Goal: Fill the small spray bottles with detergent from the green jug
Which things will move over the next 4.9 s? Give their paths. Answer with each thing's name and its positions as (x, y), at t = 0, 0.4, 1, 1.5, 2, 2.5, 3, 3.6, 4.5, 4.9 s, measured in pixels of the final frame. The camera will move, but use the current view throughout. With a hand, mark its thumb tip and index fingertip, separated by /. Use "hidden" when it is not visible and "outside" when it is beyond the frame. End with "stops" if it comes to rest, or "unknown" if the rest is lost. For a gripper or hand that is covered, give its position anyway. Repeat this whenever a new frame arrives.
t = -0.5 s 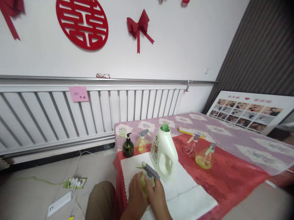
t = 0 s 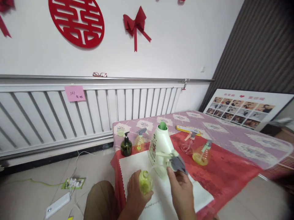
yellow-green translucent spray bottle body: (145, 183) (145, 183) (144, 183) (144, 184) (144, 183) (142, 175) (141, 165) stops
grey and green trigger spray head: (176, 163) (224, 171) (186, 164) (177, 169) hidden hidden hidden hidden hidden hidden
large pale green detergent jug: (162, 150) (162, 150) (162, 150) (162, 150) (162, 152) (161, 152) (161, 151) (161, 153) (184, 173) (181, 179)
left hand: (147, 191)/(139, 172) (145, 190)/(139, 173) (146, 190)/(138, 172) (145, 190)/(138, 172) (145, 191)/(138, 172) (145, 183)/(136, 164) (143, 174)/(136, 158) stops
right hand: (167, 166)/(167, 169) (207, 169)/(207, 173) (187, 168)/(187, 166) (180, 165)/(180, 163) (165, 159)/(167, 157) (165, 159)/(167, 158) (164, 160)/(167, 160) (165, 156)/(167, 154) (182, 155)/(186, 160) (173, 158)/(184, 165)

